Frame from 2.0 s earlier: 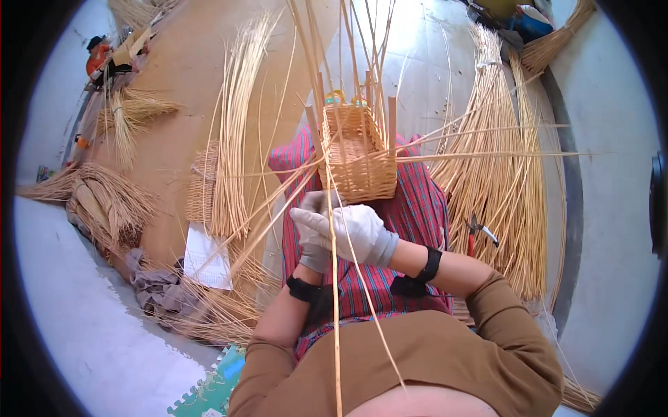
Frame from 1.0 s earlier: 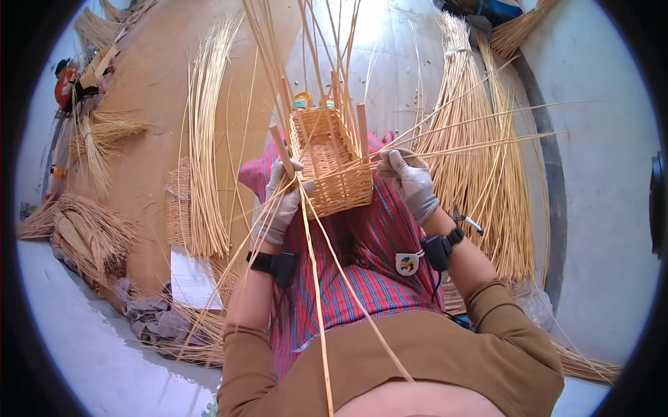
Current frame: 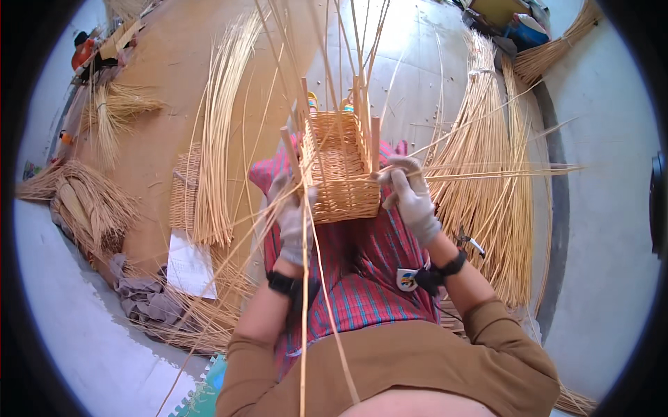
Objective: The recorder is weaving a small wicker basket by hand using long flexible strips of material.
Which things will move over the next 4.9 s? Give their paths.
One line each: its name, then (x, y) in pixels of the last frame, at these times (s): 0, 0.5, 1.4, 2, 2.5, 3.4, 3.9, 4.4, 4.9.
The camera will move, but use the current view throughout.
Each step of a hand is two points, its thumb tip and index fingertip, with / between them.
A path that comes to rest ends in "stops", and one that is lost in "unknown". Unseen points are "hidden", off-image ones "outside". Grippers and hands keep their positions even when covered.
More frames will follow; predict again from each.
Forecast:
small wicker basket: (340, 170) (335, 165) (339, 158) (346, 161) (337, 156) (343, 166) stops
left hand: (315, 189)/(302, 177) (345, 196)/(352, 167) (356, 179)/(343, 153) (327, 144)/(336, 143) (434, 133)/(413, 92) (313, 213)/(311, 209) (323, 216)/(326, 209) (335, 207)/(338, 167) (334, 204)/(339, 173)
right hand: (398, 168)/(397, 151) (401, 114)/(400, 99) (348, 202)/(337, 191) (354, 178)/(370, 165) (377, 148)/(387, 142) (350, 215)/(341, 207) (371, 171)/(363, 168) (342, 124)/(334, 90) (425, 177)/(424, 171)

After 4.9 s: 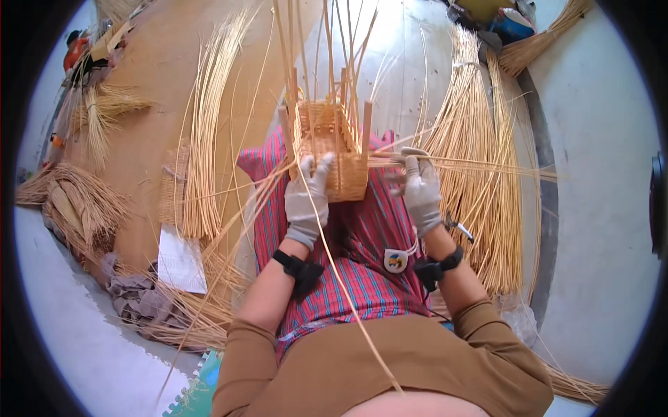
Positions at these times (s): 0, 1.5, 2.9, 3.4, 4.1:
left hand: (324, 186)/(328, 155) (309, 153)/(305, 149) (292, 190)/(283, 163) (306, 185)/(293, 170) (324, 151)/(318, 149)
right hand: (412, 157)/(411, 152) (319, 95)/(311, 64) (295, 105)/(293, 99) (370, 149)/(354, 158) (404, 165)/(401, 155)

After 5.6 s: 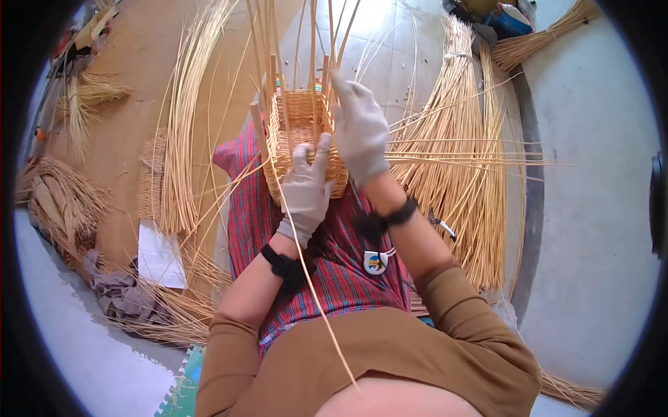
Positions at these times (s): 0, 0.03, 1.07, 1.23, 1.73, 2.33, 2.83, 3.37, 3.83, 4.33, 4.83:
left hand: (323, 178)/(327, 143) (323, 176)/(329, 140) (339, 110)/(334, 94) (373, 132)/(364, 105) (292, 171)/(277, 155) (304, 159)/(282, 146) (270, 175)/(262, 170) (289, 157)/(278, 152) (278, 168)/(262, 158) (335, 182)/(335, 151) (286, 183)/(262, 153)
right hand: (352, 106)/(352, 85) (352, 92)/(352, 68) (329, 139)/(343, 129) (351, 140)/(361, 134) (345, 150)/(343, 149) (365, 171)/(359, 150) (270, 219)/(261, 203) (304, 124)/(301, 103) (397, 156)/(394, 150) (331, 97)/(330, 72) (240, 240)/(236, 230)

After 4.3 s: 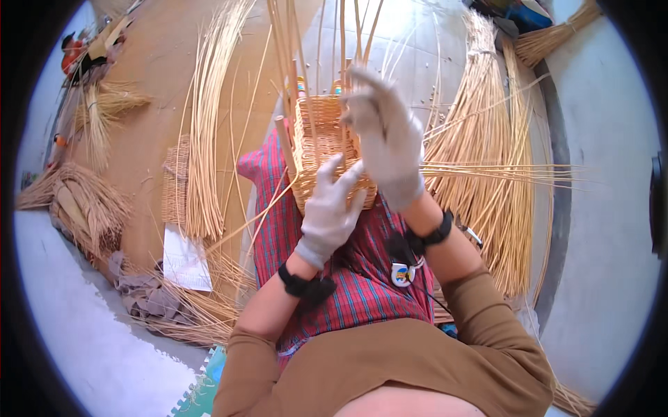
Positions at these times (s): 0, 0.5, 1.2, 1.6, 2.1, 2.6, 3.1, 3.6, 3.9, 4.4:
small wicker basket: (328, 151) (338, 154) (334, 153) (336, 150) (339, 153) (340, 141) (336, 170) (339, 157) (330, 148) (345, 130)
left hand: (363, 194)/(363, 162) (314, 193)/(288, 164) (303, 151)/(294, 135) (349, 195)/(342, 154) (316, 199)/(311, 183) (322, 177)/(304, 140) (308, 160)/(303, 148) (288, 165)/(276, 153) (382, 167)/(374, 122) (208, 100)/(153, 45)
right hand: (355, 108)/(353, 82) (266, 252)/(262, 242) (384, 136)/(373, 119) (341, 92)/(325, 69) (452, 179)/(449, 157) (327, 201)/(318, 210) (312, 102)/(308, 54) (419, 245)/(412, 225) (397, 270)/(389, 248) (442, 58)/(448, 43)

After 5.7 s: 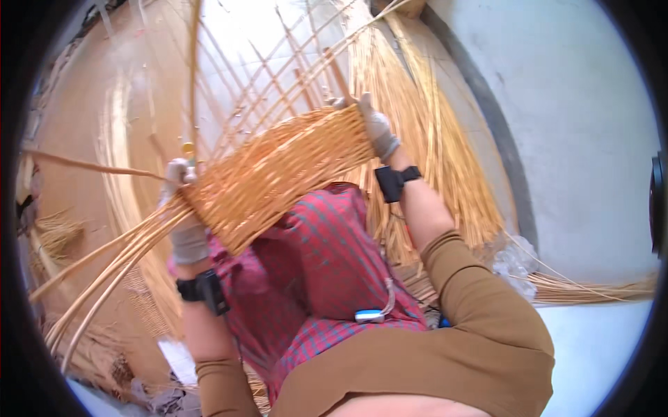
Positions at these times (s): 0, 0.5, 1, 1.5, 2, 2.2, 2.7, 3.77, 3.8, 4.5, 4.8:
small wicker basket: (280, 175) (268, 170) (263, 217) (244, 221) (253, 215) (251, 216) (256, 226) (257, 211) stops
left hand: (174, 163)/(184, 164) (152, 168)/(158, 160) (177, 261)/(179, 240) (295, 230)/(277, 182) (245, 248)/(223, 228) (218, 270)/(198, 258) (234, 244)/(226, 234) (241, 207)/(227, 200) (243, 207)/(229, 200) (235, 208)/(229, 209) (245, 212)/(243, 209)
right hand: (365, 93)/(339, 103) (344, 91)/(330, 99) (315, 165)/(310, 152) (311, 228)/(288, 174) (310, 224)/(291, 176) (315, 219)/(293, 172) (246, 219)/(243, 210) (236, 166)/(237, 141) (236, 162)/(236, 139) (262, 216)/(256, 228) (214, 177)/(216, 173)

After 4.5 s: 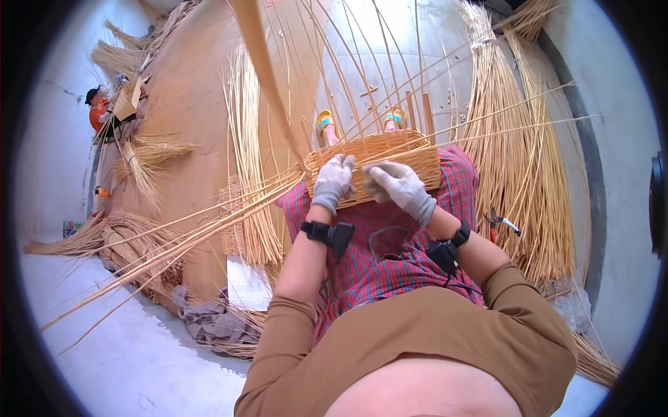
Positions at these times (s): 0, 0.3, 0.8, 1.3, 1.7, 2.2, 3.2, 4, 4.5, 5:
left hand: (353, 159)/(346, 161) (361, 163)/(358, 162) (339, 161)/(343, 160) (365, 158)/(363, 167) (353, 145)/(318, 122) (396, 152)/(392, 160) (328, 162)/(317, 155) (332, 167)/(330, 158) (346, 141)/(337, 136) (373, 133)/(355, 127)
right hand: (376, 166)/(367, 176) (345, 127)/(345, 127) (283, 149)/(290, 145) (353, 104)/(352, 91) (418, 141)/(417, 141) (422, 136)/(425, 130) (367, 188)/(365, 180) (369, 128)/(368, 101) (403, 146)/(409, 144) (429, 130)/(428, 118)

